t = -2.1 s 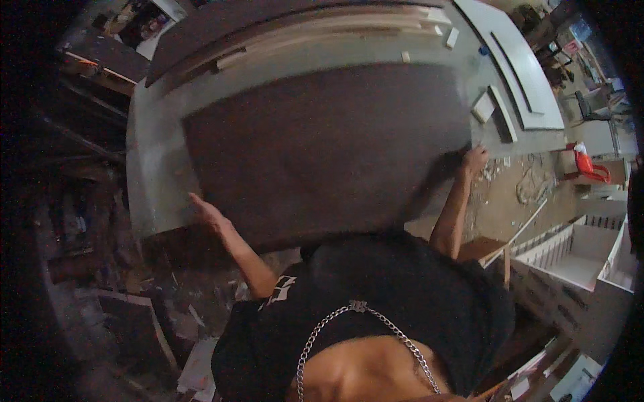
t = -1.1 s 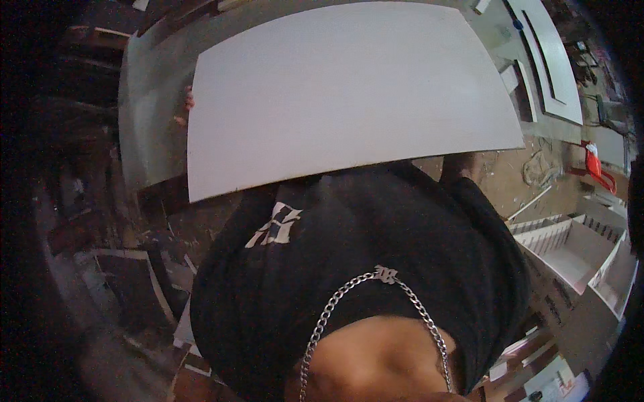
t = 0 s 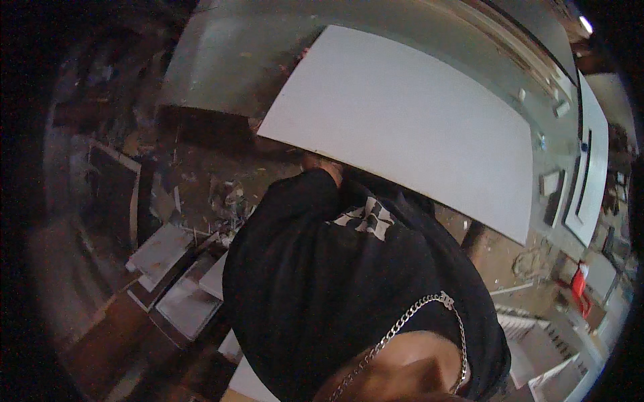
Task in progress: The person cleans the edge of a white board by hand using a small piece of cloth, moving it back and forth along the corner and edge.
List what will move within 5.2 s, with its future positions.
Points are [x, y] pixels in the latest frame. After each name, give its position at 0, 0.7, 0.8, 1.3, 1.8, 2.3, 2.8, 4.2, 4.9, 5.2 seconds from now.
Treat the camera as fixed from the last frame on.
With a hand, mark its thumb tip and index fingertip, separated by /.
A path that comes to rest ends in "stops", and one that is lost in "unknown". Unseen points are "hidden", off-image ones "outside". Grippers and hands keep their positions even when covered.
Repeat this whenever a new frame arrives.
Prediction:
white board with dark brown back: [413, 121] [413, 135] [412, 134] [415, 126] [414, 123] [471, 157] stops
clear plastic bottle with blue cap: [563, 144] [563, 144] [563, 144] [563, 144] [563, 144] [566, 151] [530, 185] [567, 154] stops
small piece of white cloth: hidden hidden hidden hidden hidden hidden [552, 172] [515, 155] [478, 234] [490, 244]
left hand: [339, 162]/[334, 142] [350, 176]/[354, 161] [353, 174]/[357, 159] [341, 158]/[335, 145] [344, 169]/[333, 160] [542, 168]/[541, 136] [540, 193]/[530, 172] [522, 116]/[514, 102] [512, 96]/[504, 86] [508, 86]/[500, 71]
right hand: [491, 219]/[486, 210] [456, 211]/[452, 201] [454, 210]/[449, 200] [529, 223]/[527, 224] [574, 137]/[577, 133] [571, 148]/[576, 142] [551, 173]/[551, 167] [506, 167]/[516, 153] [474, 244]/[479, 235] [486, 252]/[493, 248]

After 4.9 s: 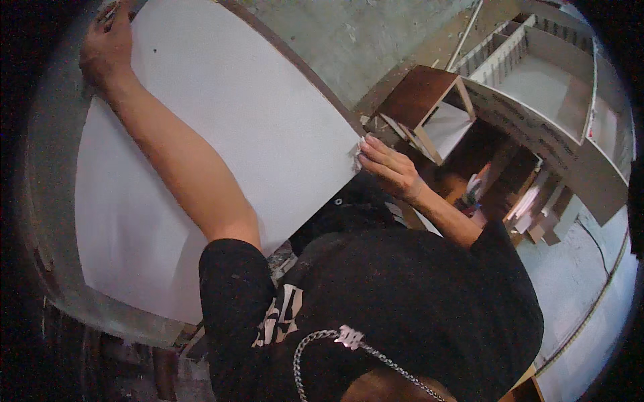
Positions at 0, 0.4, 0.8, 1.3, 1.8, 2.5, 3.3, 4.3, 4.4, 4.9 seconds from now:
small piece of white cloth: [360, 151] [389, 148] [362, 145] [365, 148] [351, 159] [327, 175] [323, 182] [335, 177] [345, 169] [333, 179]
left hand: [125, 2]/[116, 9] [111, 7]/[95, 19] [108, 6]/[105, 13] unknown
right hand: [371, 167]/[362, 157] [396, 163]/[399, 151] [368, 152]/[371, 142] [373, 146]/[378, 144] [351, 169]/[359, 168] [329, 175]/[334, 174] [320, 186]/[328, 184] [344, 163]/[345, 174] [351, 156]/[352, 168] [348, 160]/[349, 173]

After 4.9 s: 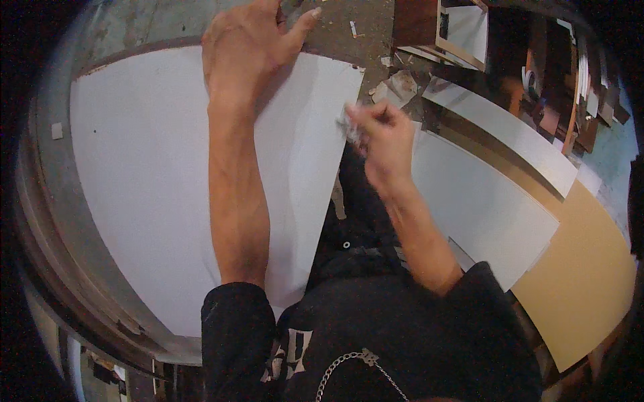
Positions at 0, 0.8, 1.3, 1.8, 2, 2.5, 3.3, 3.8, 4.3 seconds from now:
small piece of white cloth: [349, 127] [348, 133] [360, 91] [363, 85] [351, 122] [371, 74] [437, 63] [450, 74] [460, 83]
left hand: [320, 9]/outside [315, 6]/outside [320, 7]/outside [330, 10]/outside [320, 13]/outside [321, 7]/outside [340, 76]/[349, 51] [316, 73]/[339, 62] [311, 75]/[330, 59]
right hand: [352, 95]/[364, 110] [354, 105]/[363, 121] [359, 84]/[368, 100] [363, 70]/[372, 89] [356, 91]/[364, 109] [373, 72]/[376, 66] [438, 63]/[437, 64] [447, 89]/[451, 93] [454, 75]/[456, 80]

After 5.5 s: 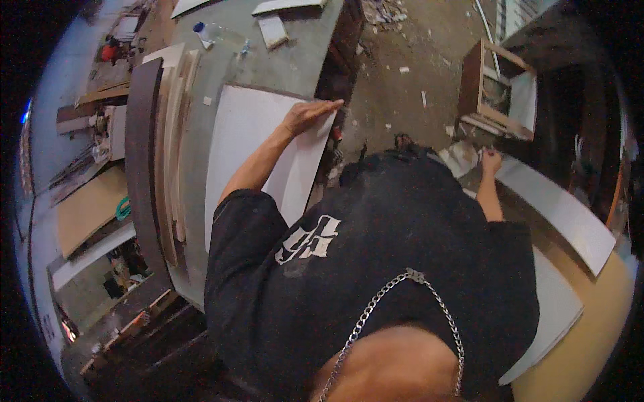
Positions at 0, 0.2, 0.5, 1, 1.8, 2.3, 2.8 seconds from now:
small piece of white cloth: [482, 153] [489, 155] [484, 162] [458, 216] [447, 249] [457, 211] [467, 155]
left hand: [324, 111]/[337, 102] [325, 113]/[340, 104] [322, 114]/[334, 106] [324, 104]/[343, 92] [327, 107]/[343, 108] [334, 97]/[345, 91] [335, 70]/[331, 56]
right hand: [480, 144]/[485, 149] [487, 147]/[491, 153] [485, 156]/[488, 163] [460, 212]/[461, 217] [451, 248]/[451, 253] [449, 243]/[448, 247] [466, 152]/[469, 155]

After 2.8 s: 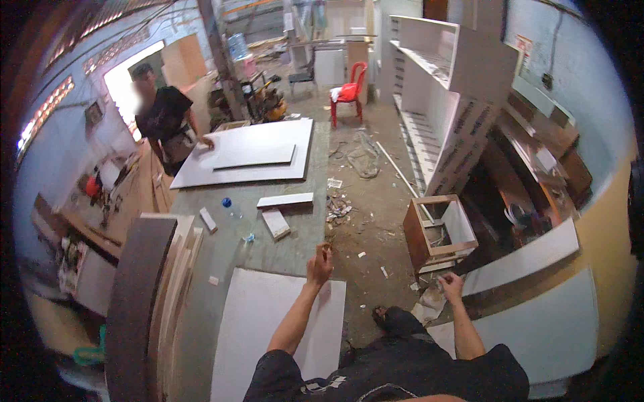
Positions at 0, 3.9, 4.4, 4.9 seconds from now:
small piece of white cloth: [441, 280] [310, 278] [314, 279] [287, 275]
left hand: [331, 254]/[326, 243] [229, 270]/[217, 279] stops
right hand: [439, 279]/[442, 279] [312, 282]/[318, 278] [311, 281]/[320, 278] [286, 276]/[294, 273]

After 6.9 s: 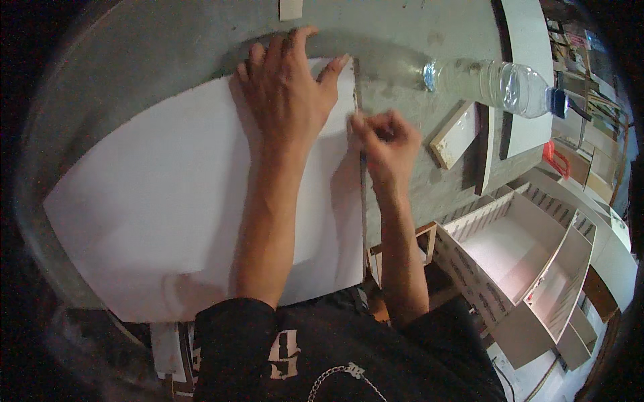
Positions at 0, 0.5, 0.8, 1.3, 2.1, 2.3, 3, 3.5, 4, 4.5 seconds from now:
clear plastic bottle with blue cap: [497, 84] [497, 84] [497, 84] [497, 84] [502, 131] [483, 150] [501, 72] [514, 75] stops
small piece of white cloth: [359, 119] [359, 64] [360, 67] [418, 80] [493, 110] [507, 118] [516, 96] [437, 120] [354, 152] [354, 105]
left hand: [341, 60]/[311, 34] [338, 55]/[314, 32] [340, 54]/[315, 31] [330, 59]/[307, 36] [473, 136]/[464, 78] [463, 173]/[445, 119] [484, 83]/[457, 23] [451, 76]/outside [337, 35]/[312, 11] [351, 36]/[319, 10]
right hand: [355, 107]/[363, 117] [355, 68]/[365, 80] [358, 71]/[369, 85] [354, 142]/[360, 151] [532, 115]/[536, 107] [505, 128]/[505, 116] [512, 118]/[521, 102] [401, 131]/[389, 113] [345, 184]/[343, 154] [340, 147]/[352, 115]

